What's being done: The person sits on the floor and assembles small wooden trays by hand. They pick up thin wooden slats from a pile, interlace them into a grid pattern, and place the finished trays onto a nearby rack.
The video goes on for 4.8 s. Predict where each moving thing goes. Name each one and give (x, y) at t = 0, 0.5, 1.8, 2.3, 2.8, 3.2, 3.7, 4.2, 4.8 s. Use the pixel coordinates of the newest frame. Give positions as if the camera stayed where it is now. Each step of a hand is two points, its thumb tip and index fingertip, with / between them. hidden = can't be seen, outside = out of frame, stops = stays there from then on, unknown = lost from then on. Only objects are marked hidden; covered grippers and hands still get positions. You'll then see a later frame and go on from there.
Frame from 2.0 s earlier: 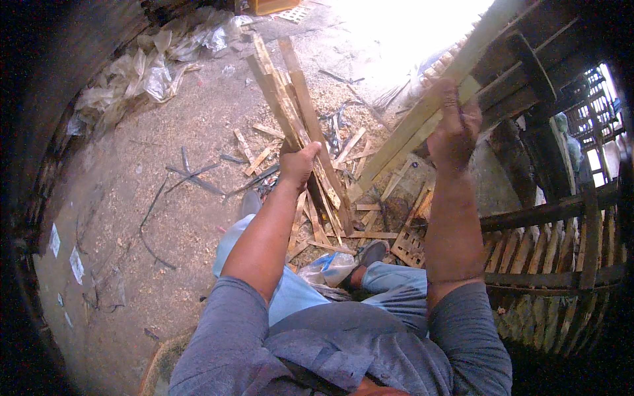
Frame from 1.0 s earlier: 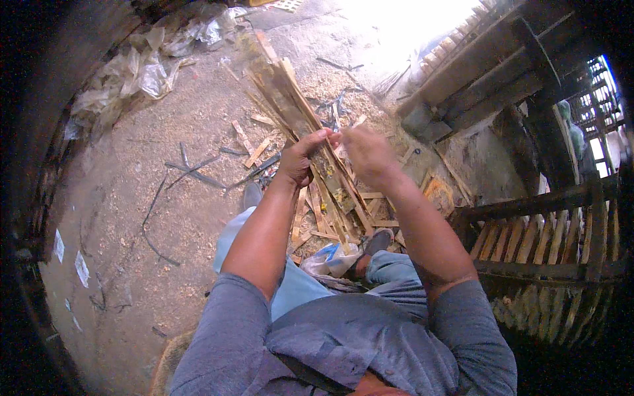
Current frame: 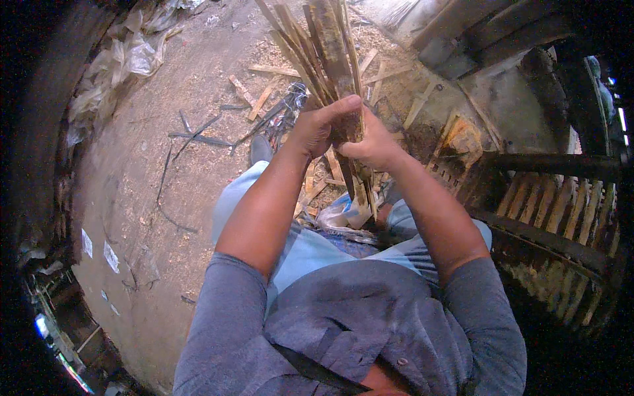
large bundle of wooden slats: (339, 99) (372, 87) (469, 180) (507, 130) (399, 93) (249, 111) (193, 133) (193, 140) (199, 135)
handful of thin wooden slats: hidden hidden hidden hidden hidden hidden (330, 138) (346, 129) (483, 123)
left hand: (350, 100)/(357, 94) (377, 97)/(367, 80) (471, 198)/(479, 177) (520, 155)/(512, 135) (406, 127)/(390, 99) (264, 113)/(262, 100) (186, 126)/(189, 113) (180, 129)/(185, 117) (189, 125)/(193, 113)
right hand: (339, 150)/(336, 110) (363, 133)/(373, 96) (468, 178)/(467, 165) (482, 137)/(489, 123) (403, 68)/(398, 50) (301, 78)/(300, 74) (338, 161)/(345, 156) (364, 147)/(364, 140) (492, 128)/(494, 123)

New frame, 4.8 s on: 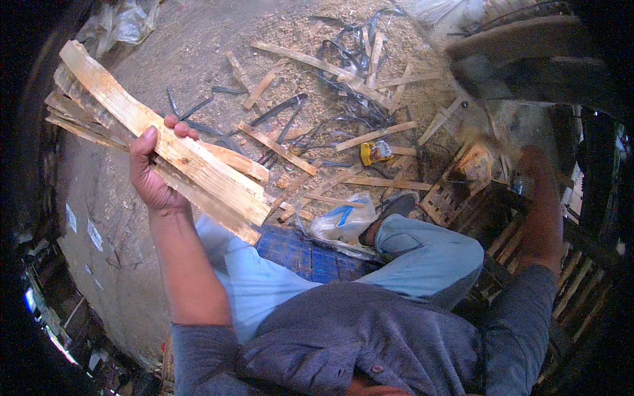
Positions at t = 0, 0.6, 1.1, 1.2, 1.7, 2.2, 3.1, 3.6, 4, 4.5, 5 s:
large bundle of wooden slats: (163, 147) (157, 148) (159, 157) (158, 158) (160, 161) (153, 158) (165, 150) (164, 141) (162, 140) (163, 140) (163, 130)
handful of thin wooden slats: (505, 153) (384, 142) (415, 110) (357, 134) (316, 157) (319, 177) (363, 161) (392, 196) (417, 135) (379, 141) (378, 139)
left hand: (148, 134)/(158, 113) (145, 130)/(151, 116) (141, 132)/(151, 121) (140, 134)/(150, 123) (138, 139)/(145, 127) (139, 139)/(146, 129) (148, 132)/(158, 117) (153, 127)/(165, 119) (155, 123)/(167, 116) (160, 123)/(173, 117) (166, 116)/(181, 112)
right hand: (514, 162)/(516, 156) (396, 154)/(396, 137) (425, 124)/(423, 118) (376, 143)/(373, 139) (325, 165)/(321, 155) (327, 180)/(323, 172) (382, 181)/(376, 168) (413, 202)/(412, 194) (416, 150)/(419, 136) (371, 162)/(380, 160) (381, 169)/(388, 161)

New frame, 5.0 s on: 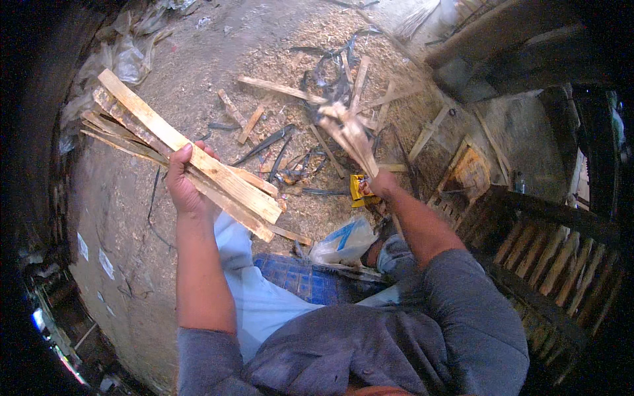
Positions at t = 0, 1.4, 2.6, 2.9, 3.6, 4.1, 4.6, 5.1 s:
large bundle of wooden slats: (183, 158) (192, 159) (204, 134) (266, 157) (265, 159) (205, 171) (182, 177) (191, 153)
handful of thin wooden slats: (365, 158) (413, 152) (469, 46) (289, 136) hidden hidden hidden hidden
left hand: (186, 146)/(197, 144) (189, 145)/(196, 142) (235, 154)/(238, 140) (287, 176)/(298, 169) (293, 187)/(300, 158) (214, 177)/(241, 152) (163, 169)/(178, 142) (175, 150)/(185, 126)
right hand: (371, 185)/(376, 177) (404, 160)/(409, 162) (454, 112)/(458, 83) (306, 195)/(294, 160) (277, 226)/(313, 148) (326, 152)/(333, 114) (352, 164)/(347, 155) (368, 148)/(374, 149)

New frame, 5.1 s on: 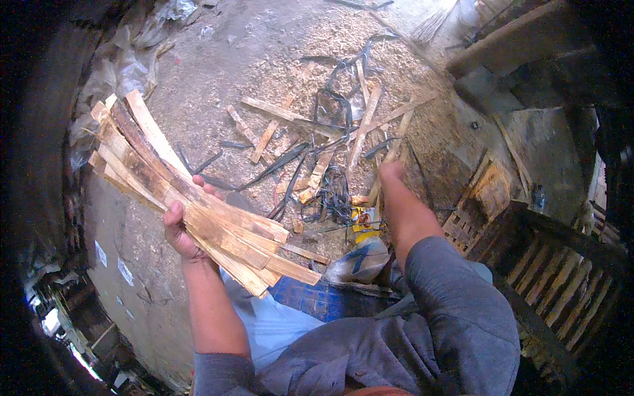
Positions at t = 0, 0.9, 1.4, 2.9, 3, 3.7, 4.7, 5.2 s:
large bundle of wooden slats: (193, 203) (182, 205) (185, 204) (184, 208) (189, 205) (187, 206) (199, 210) (211, 218)
small bunch of wooden slats: (392, 153) (319, 131) (383, 158) (374, 111) (378, 115) (595, 123) (493, 160) (585, 180)
left hand: (176, 206)/(185, 171) (167, 207)/(186, 180) (171, 208)/(183, 176) (177, 221)/(195, 194) (179, 215)/(199, 190) (184, 224)/(210, 190) (200, 224)/(223, 191) (200, 224)/(242, 193)
right hand: (386, 162)/(392, 163) (327, 141)/(328, 136) (389, 167)/(390, 165) (372, 109)/(392, 109) (373, 111)/(390, 111) (559, 107)/(558, 101) (497, 138)/(502, 129) unknown

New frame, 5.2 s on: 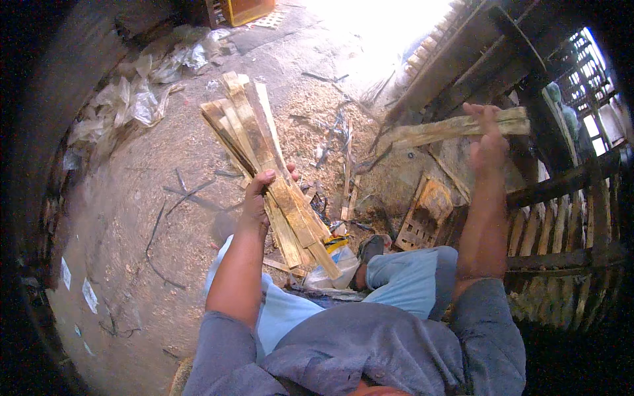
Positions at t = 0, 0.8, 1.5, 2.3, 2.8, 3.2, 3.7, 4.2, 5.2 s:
large bundle of wooden slats: (270, 176) (274, 171) (308, 193) (335, 226) (369, 220) (358, 230) (341, 223) (300, 230) (252, 212)
small bunch of wooden slats: (458, 129) (456, 155) (316, 198) hidden hidden hidden hidden hidden hidden
left hand: (270, 172)/(291, 165) (265, 178)/(296, 146) (298, 188)/(334, 181) (308, 249)/(315, 224) (374, 241)/(358, 225) (360, 232)/(350, 229) (369, 239)/(353, 227) (309, 232)/(320, 209) (243, 236)/(252, 201)
right hand: (490, 108)/(484, 102) (555, 102)/(543, 94) (337, 255)/(317, 248) (334, 277)/(358, 213) (360, 279)/(353, 240) (357, 276)/(377, 204) (339, 287)/(334, 233) (327, 282)/(323, 217) (291, 276)/(282, 208)

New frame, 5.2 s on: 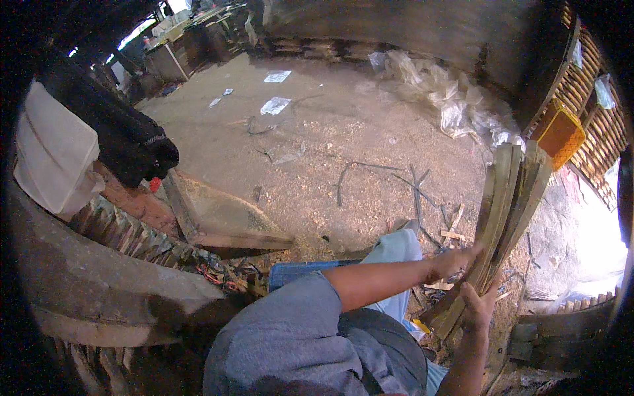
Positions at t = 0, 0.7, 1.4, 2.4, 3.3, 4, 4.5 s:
large bundle of wooden slats: (487, 247) (478, 256) (530, 371) outside outside outside hidden
left hand: (477, 248)/(481, 247) (477, 295)/(477, 294) (484, 360)/(489, 354) (447, 283)/(447, 280) (443, 286)/(446, 279) (440, 296)/(443, 284) (455, 281)/(467, 270)
right hand: (466, 287)/(493, 263) (455, 304)/(499, 280) outside outside outside outside outside

